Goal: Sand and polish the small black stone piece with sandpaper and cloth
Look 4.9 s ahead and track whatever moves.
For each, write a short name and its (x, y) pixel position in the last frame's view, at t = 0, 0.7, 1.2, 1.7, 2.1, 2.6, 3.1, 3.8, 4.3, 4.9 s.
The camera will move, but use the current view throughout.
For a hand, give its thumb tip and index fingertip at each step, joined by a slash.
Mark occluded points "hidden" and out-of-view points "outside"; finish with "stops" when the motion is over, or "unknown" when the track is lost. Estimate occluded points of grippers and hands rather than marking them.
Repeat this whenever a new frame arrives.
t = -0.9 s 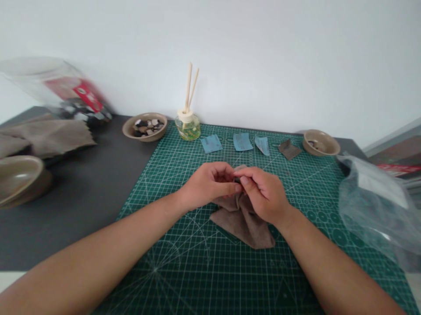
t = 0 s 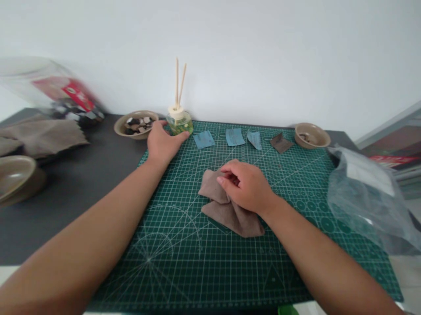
brown polishing cloth: (230, 208) (233, 204) (257, 208) (277, 185) (277, 199) (261, 187) stops
glass oil bottle with cream cap: (180, 122) (183, 121) (186, 140) (231, 184) (231, 184) (226, 182) stops
bunch of wooden sticks: (180, 86) (182, 86) (180, 89) (256, 153) (260, 164) (260, 164) (268, 171) (263, 158) (257, 157) (262, 155)
left hand: (190, 133)/(168, 125) (195, 128)/(178, 127) (196, 151)/(180, 145) (230, 202)/(229, 175) (233, 202)/(228, 179) (227, 206)/(228, 176) stops
right hand: (220, 179)/(220, 174) (210, 207)/(214, 188) (240, 189)/(241, 191) (268, 174)/(265, 176) (265, 177)/(261, 179) (245, 186)/(245, 160) (237, 176)/(233, 171) (236, 169)/(238, 165) (237, 170)/(233, 162) (231, 166)/(232, 168)

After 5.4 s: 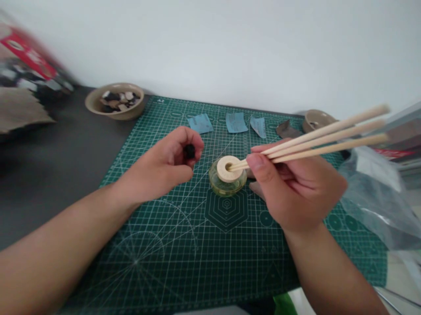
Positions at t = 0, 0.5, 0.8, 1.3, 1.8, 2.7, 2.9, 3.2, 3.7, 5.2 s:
small black stone: (189, 151) (192, 151) (204, 151) (198, 150) (201, 155) (207, 164) (208, 166) (208, 170) (208, 171) (211, 166)
bunch of wooden sticks: (306, 144) (328, 142) (324, 131) (300, 136) (299, 136) (279, 141) (277, 142) (277, 142) (279, 142) (286, 140)
left hand: (192, 174)/(201, 151) (198, 160)/(201, 151) (208, 156)/(210, 140) (205, 157)/(205, 143) (207, 163)/(210, 151) (211, 175)/(210, 158) (214, 180)/(209, 165) (214, 181)/(212, 172) (214, 183)/(210, 173) (213, 175)/(207, 166)
right hand: (248, 159)/(244, 164) (316, 132)/(313, 132) (315, 121)/(308, 130) (298, 124)/(294, 132) (306, 119)/(299, 130) (301, 119)/(294, 129) (293, 122)/(289, 131) (291, 125)/(282, 133) (291, 124)/(284, 133) (297, 125)/(288, 133)

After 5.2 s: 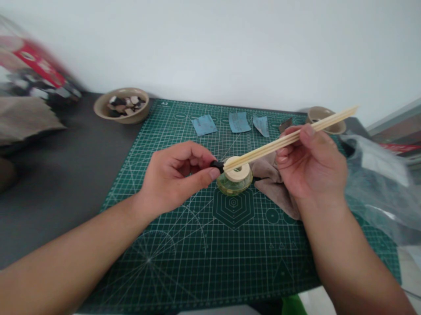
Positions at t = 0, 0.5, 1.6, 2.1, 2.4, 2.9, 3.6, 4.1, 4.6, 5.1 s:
small black stone: (218, 166) (215, 167) (220, 172) (222, 178) (220, 179) (219, 178) (219, 178) (218, 179) (218, 179) (222, 183)
bunch of wooden sticks: (290, 138) (291, 140) (295, 144) (294, 143) (288, 143) (278, 149) (281, 146) (280, 146) (281, 146) (280, 150)
left hand: (220, 174)/(214, 166) (215, 169)/(214, 166) (221, 188)/(229, 166) (226, 194)/(230, 171) (225, 196)/(230, 172) (223, 197)/(232, 172) (222, 196)/(230, 171) (223, 198)/(232, 171) (214, 190)/(230, 169) (223, 199)/(231, 176)
right hand: (302, 124)/(293, 132) (297, 132)/(296, 133) (299, 136)/(298, 136) (299, 133)/(297, 134) (297, 131)/(291, 134) (286, 134)/(283, 138) (292, 131)/(289, 135) stops

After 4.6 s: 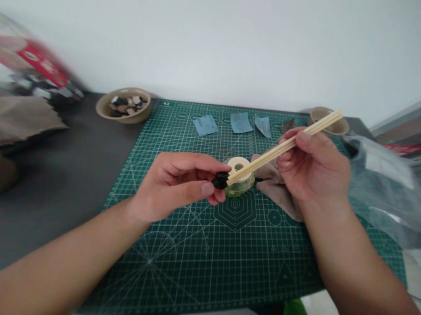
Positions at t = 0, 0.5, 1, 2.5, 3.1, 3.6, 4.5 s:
left hand: (216, 191)/(233, 170) (226, 201)/(234, 177) (225, 201)/(233, 177) (224, 188)/(229, 171) (224, 188)/(231, 172) (225, 192)/(232, 175) (225, 197)/(232, 178)
right hand: (295, 132)/(294, 135) (296, 135)/(293, 137) (297, 133)/(296, 137) (297, 133)/(296, 141) (290, 134)/(289, 142) (299, 132)/(295, 138) (300, 132)/(299, 139)

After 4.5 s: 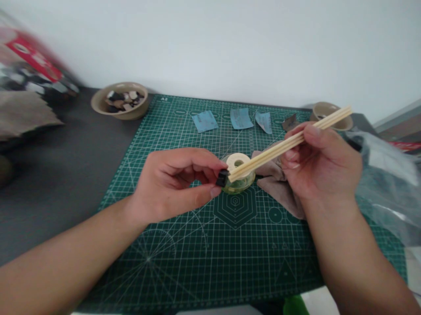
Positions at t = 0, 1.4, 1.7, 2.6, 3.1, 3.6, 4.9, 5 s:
small black stone: (222, 179) (218, 180) (218, 184) (220, 184) (219, 186) (217, 185) (218, 188) (219, 190)
bunch of wooden sticks: (290, 144) (284, 149) (288, 147) (289, 146) (285, 149) (287, 147) (298, 145) (297, 146)
left hand: (224, 195)/(231, 174) (218, 193)/(229, 174) (219, 196)/(229, 178) (218, 196)/(229, 176) (218, 198)/(231, 177) (214, 194)/(231, 175) (216, 188)/(232, 181) (216, 192)/(232, 183)
right hand: (304, 126)/(302, 133) (298, 131)/(295, 138) (303, 128)/(301, 138) (305, 130)/(302, 137) (302, 131)/(299, 138) (304, 130)/(302, 136) (310, 129)/(306, 136) (310, 129)/(308, 136)

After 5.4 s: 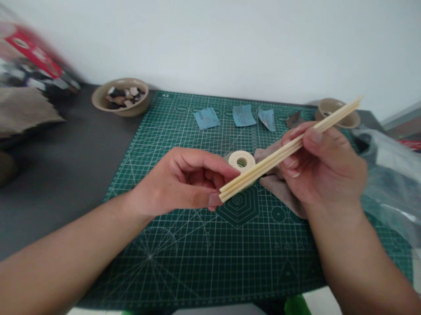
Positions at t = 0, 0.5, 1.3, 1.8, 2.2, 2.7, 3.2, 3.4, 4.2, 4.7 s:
small black stone: (223, 190) (226, 191) (227, 186) (229, 186) (227, 176) (226, 173) (224, 173) (225, 167) (223, 169) hidden
bunch of wooden sticks: (292, 148) (302, 141) (303, 139) (303, 139) (305, 137) (305, 135) (305, 134) (298, 139) (314, 132) (307, 134)
left hand: (225, 205)/(239, 175) (226, 203)/(238, 178) (228, 195)/(240, 176) (226, 194)/(238, 174) (227, 186)/(235, 166) (227, 186)/(232, 164) (226, 187)/(231, 163) (227, 186)/(233, 161) (227, 187)/(232, 159) (226, 178)/(228, 160)
right hand: (309, 128)/(303, 136) (313, 125)/(309, 134) (315, 125)/(311, 132) (314, 125)/(311, 131) (313, 124)/(311, 129) (316, 122)/(312, 129) (312, 124)/(311, 128) (309, 123)/(304, 131) (314, 123)/(311, 130) (314, 122)/(311, 130)

